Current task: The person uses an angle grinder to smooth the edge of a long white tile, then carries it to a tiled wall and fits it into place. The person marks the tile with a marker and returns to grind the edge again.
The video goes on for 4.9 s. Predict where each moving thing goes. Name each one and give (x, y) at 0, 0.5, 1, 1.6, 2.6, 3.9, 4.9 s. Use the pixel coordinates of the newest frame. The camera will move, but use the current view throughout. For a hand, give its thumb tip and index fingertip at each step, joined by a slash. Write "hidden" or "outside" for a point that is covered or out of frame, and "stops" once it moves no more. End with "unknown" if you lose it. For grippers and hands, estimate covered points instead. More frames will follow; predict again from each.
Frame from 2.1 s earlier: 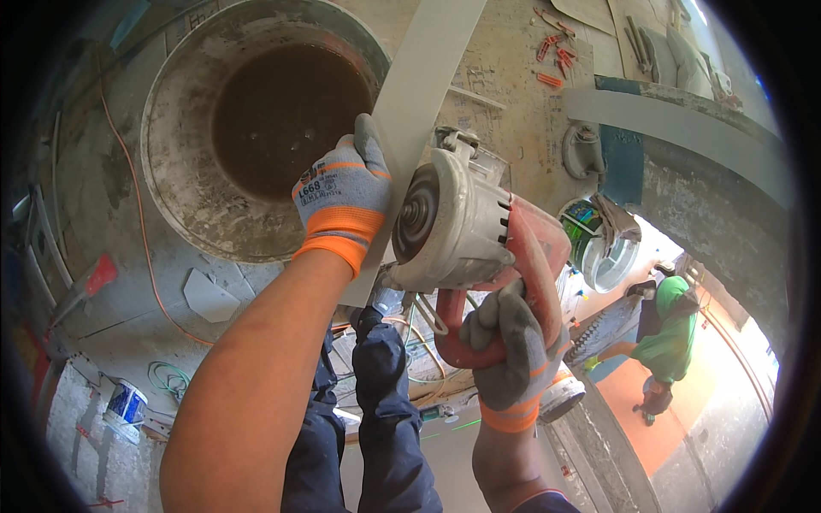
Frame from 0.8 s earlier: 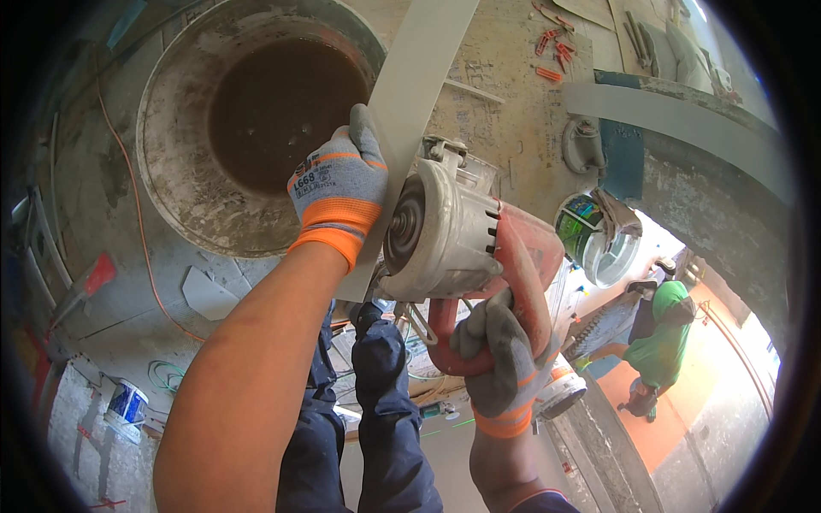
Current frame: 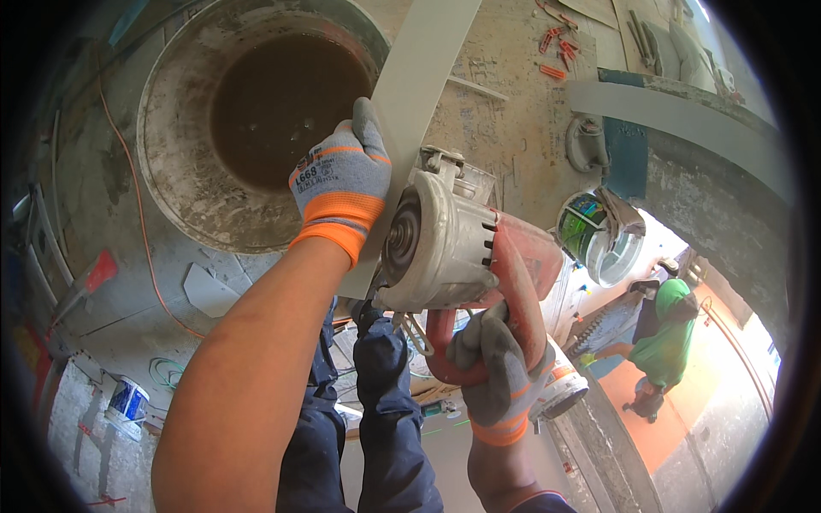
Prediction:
red and grey angle grinder: (464, 259) (462, 263) (456, 271) (456, 270) (453, 279) (448, 291) (446, 292)
right hand: (489, 331)/(480, 310) (483, 331)/(475, 338) (475, 341)/(468, 340) (478, 339)/(469, 340) (475, 351)/(467, 354) (464, 364)/(461, 360) (465, 361)/(460, 361)

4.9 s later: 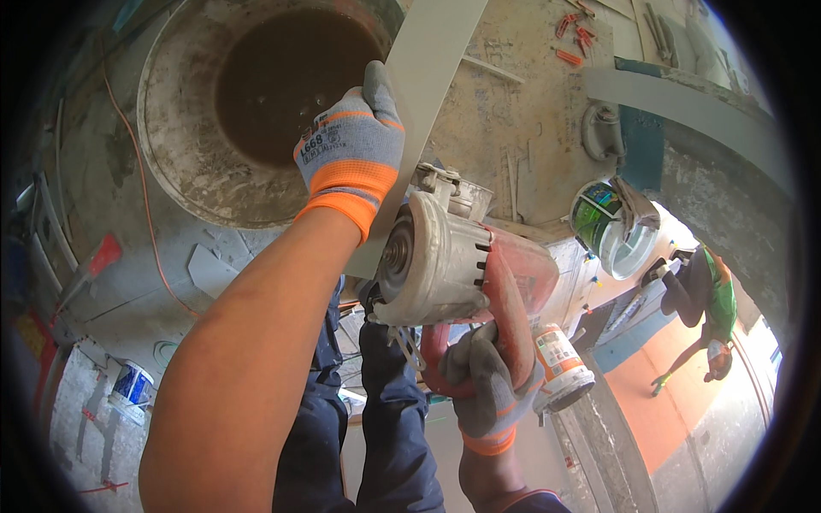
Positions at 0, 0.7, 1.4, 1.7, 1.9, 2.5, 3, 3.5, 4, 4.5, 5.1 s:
long white tile strip: (425, 62) (424, 65) (420, 64) (415, 63) (396, 46) outside outside outside outside outside (427, 11)
red and grey angle grinder: (459, 274) (454, 283) (452, 288) (449, 292) (481, 302) (487, 369) (496, 286) (495, 286) (481, 285) (528, 281) hidden
left hand: (379, 68)/(370, 119) (379, 66)/(368, 107) (374, 65)/(367, 115) (366, 70)/(359, 110) (351, 76)/(337, 102) (326, 86)/(279, 48) (269, 51)/(226, 25) (233, 57)/(200, 32) (266, 84)/(225, 51) (358, 155)/(302, 112) (503, 145)/(459, 140)
right hand: (477, 349)/(472, 348) (470, 358)/(464, 361) (461, 365)/(456, 359) (464, 362)/(451, 324) (481, 357)/(467, 337) (467, 374)/(462, 368) (469, 292)/(460, 281) (469, 297)/(462, 297) (470, 304)/(470, 313) (286, 243)/(301, 235) (474, 185)/(483, 178)

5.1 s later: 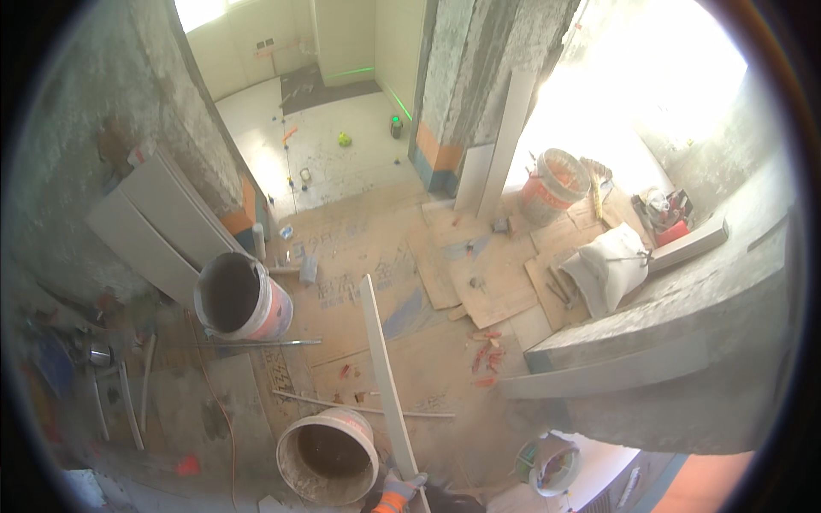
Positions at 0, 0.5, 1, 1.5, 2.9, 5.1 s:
long white tile strip: (389, 398) (438, 313) (381, 213) (330, 135) (245, 95) (253, 119)
left hand: (423, 474)/(408, 470) (487, 353)/(484, 350) (384, 165)/(383, 174) (330, 74)/(336, 74) (197, 120)/(204, 124) (238, 117)/(240, 123)
right hand: (425, 484)/(434, 477) (511, 401)/(516, 392) (538, 328)/(541, 322) (484, 206)/(483, 202) (309, 63)/(318, 62) (309, 98)/(314, 99)

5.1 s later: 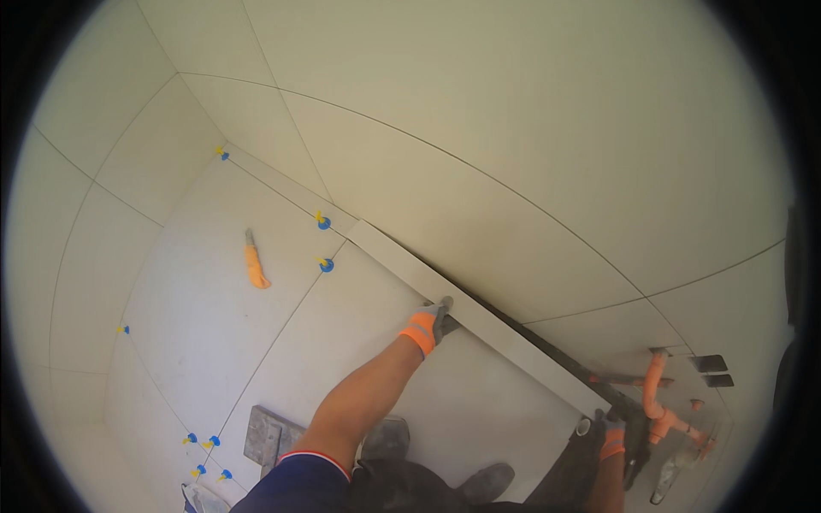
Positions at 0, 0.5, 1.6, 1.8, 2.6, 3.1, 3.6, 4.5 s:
long white tile strip: (477, 321) (473, 308) (475, 313) (478, 314) (497, 335) (492, 330) (463, 299) (448, 293)
left hand: (449, 298)/(443, 303) (454, 294)/(450, 295) (459, 297)/(461, 307) (458, 296)/(458, 313) (435, 290)/(418, 303) (437, 288)/(420, 302) (413, 254)/(399, 269) (335, 230)/(325, 205)
right hand: (596, 411)/(599, 415) (602, 401)/(606, 398) (602, 403)/(608, 402) (603, 403)/(606, 403) (591, 404)/(591, 408) (587, 399)/(587, 402) (596, 395)/(597, 400) (596, 391)/(597, 393)

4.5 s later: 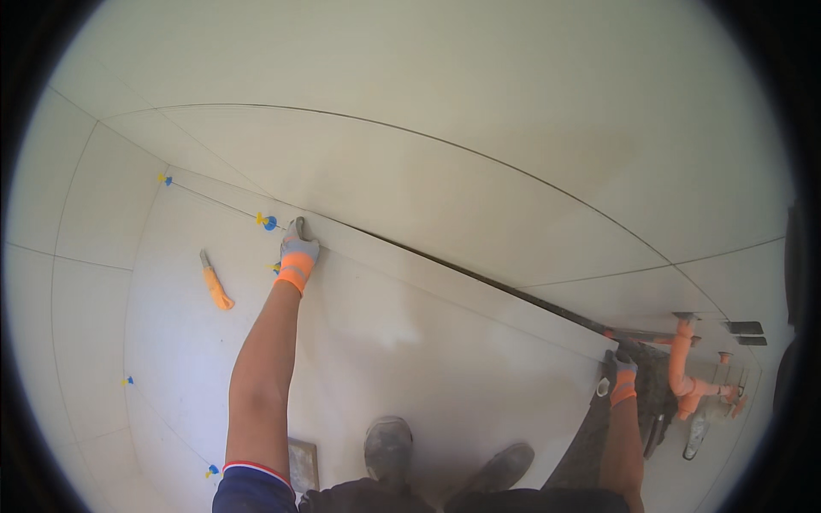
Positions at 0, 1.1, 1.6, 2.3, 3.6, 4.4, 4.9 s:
long white tile strip: (443, 283) (500, 279) (491, 280) (454, 273) (435, 271) (495, 292) (495, 292)
left hand: (315, 242)/(298, 218) (239, 313)/(239, 322) (236, 319)/(237, 326) (237, 323)/(237, 330) (226, 314)/(233, 328) (300, 301)/(295, 321) (507, 310)/(511, 306)
right hand: (605, 349)/(606, 350) (623, 377)/(631, 371) (602, 354)/(609, 362) (563, 344)/(575, 303) (557, 339)/(567, 301) (552, 418)/(557, 410) outside

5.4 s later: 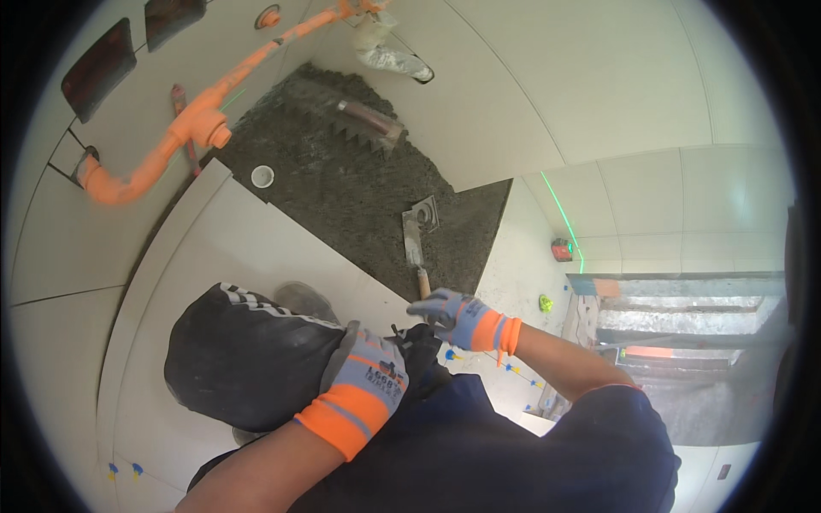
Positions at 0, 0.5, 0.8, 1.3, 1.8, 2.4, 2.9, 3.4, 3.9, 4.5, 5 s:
blue and white marker: hidden hidden (466, 263) (156, 304) (169, 291) (261, 208) hidden hidden hidden (221, 172) (226, 178)
left hand: (378, 371)/(377, 351) (396, 372)/(389, 344) (406, 374)/(404, 340) (176, 316)/(152, 296) (179, 317)/(158, 278) (228, 283)/(245, 313) (222, 256)/(211, 256) (224, 258)/(215, 264) (223, 258)/(214, 260) (228, 261)/(218, 262) (231, 261)/(221, 259)
right hand: (436, 333)/(412, 312) (422, 341)/(405, 325) (470, 274)/(470, 267) (183, 335)/(182, 319) (198, 293)/(210, 299) (254, 192)/(249, 210) (222, 161)/(218, 155) (215, 168)/(214, 164) (220, 173)/(218, 167) (230, 182)/(225, 176) (246, 184)/(237, 181)

